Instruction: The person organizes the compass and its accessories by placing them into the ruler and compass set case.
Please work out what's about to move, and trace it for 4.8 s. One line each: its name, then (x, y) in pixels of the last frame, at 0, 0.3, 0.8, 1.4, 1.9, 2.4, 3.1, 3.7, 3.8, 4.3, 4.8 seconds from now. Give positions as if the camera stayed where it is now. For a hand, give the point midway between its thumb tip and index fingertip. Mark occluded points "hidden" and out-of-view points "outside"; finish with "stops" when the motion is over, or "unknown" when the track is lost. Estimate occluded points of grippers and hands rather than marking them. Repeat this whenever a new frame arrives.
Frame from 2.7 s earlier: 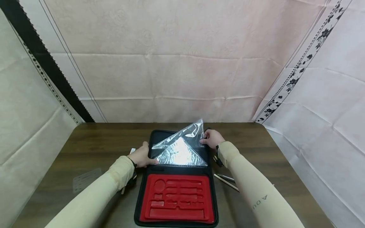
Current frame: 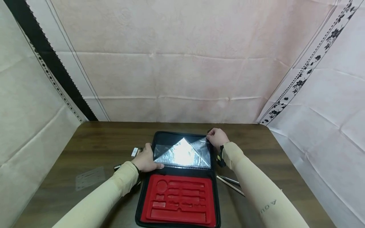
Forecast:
left hand: (155, 154) (155, 154) (154, 155) (153, 155) (154, 155) (153, 155) (152, 155) (152, 155) (152, 155) (148, 154) (148, 155)
right hand: (207, 136) (207, 137) (208, 137) (206, 136) (207, 142) (205, 141) (206, 136) (205, 142) (207, 146) (203, 151) (203, 152)

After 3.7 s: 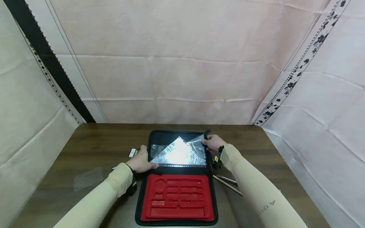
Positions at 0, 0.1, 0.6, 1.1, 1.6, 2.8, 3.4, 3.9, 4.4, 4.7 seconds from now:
small clear stencil template: hidden hidden hidden hidden (213, 149) (215, 143) (203, 130) (171, 129) (184, 127) (180, 131)
right hand: (202, 142) (204, 146) (200, 150) (200, 152) (217, 147) (220, 144) (206, 128) (177, 127) (190, 125) (184, 129)

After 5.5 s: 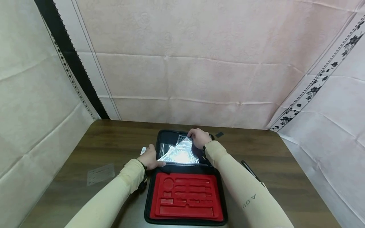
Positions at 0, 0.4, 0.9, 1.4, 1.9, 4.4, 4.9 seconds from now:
small clear stencil template: (184, 140) (184, 141) (190, 144) (190, 147) hidden hidden hidden
right hand: (189, 137) (192, 137) (195, 139) (197, 145) (199, 148) (212, 146) (212, 146)

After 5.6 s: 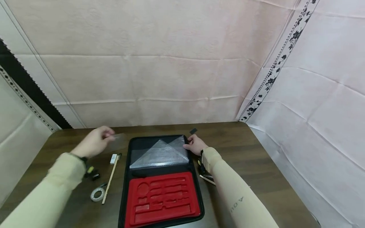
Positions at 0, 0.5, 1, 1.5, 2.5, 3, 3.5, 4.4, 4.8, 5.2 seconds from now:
clear rectangular stencil template: (115, 140) (145, 135) (147, 141) (145, 147) hidden hidden hidden hidden hidden hidden
small metal compass attachment: (120, 156) hidden hidden hidden hidden hidden hidden hidden (117, 162) (120, 166)
left hand: (112, 138) (140, 134) (141, 140) (139, 146) (142, 152) (141, 152) (131, 144) (123, 153) (115, 169) (119, 168)

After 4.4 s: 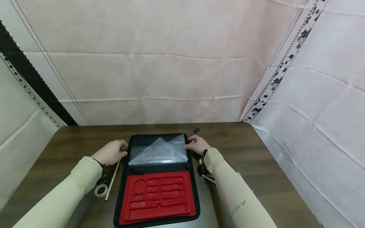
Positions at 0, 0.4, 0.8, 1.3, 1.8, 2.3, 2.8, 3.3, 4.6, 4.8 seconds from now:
black zip case with red tray: (157, 176) (158, 176) (158, 176) (158, 176) (160, 174) (163, 165) (162, 164) (162, 160) stops
small metal compass attachment: hidden (121, 159) (124, 163) hidden hidden hidden (133, 163) (137, 161) (160, 174) (157, 170)
left hand: (126, 151) (119, 166) (123, 165) (125, 163) (126, 160) (125, 162) (131, 163) (135, 164) (156, 175) (155, 171)

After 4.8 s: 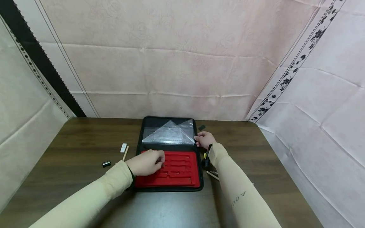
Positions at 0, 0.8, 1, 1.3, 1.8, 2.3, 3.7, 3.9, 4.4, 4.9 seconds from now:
small metal compass attachment: (163, 165) (164, 168) (167, 169) (166, 171) hidden hidden (163, 173) stops
left hand: (161, 165) (163, 171) (165, 171) (165, 172) (164, 172) (161, 170) (109, 160) (114, 156) (152, 162) (153, 166)

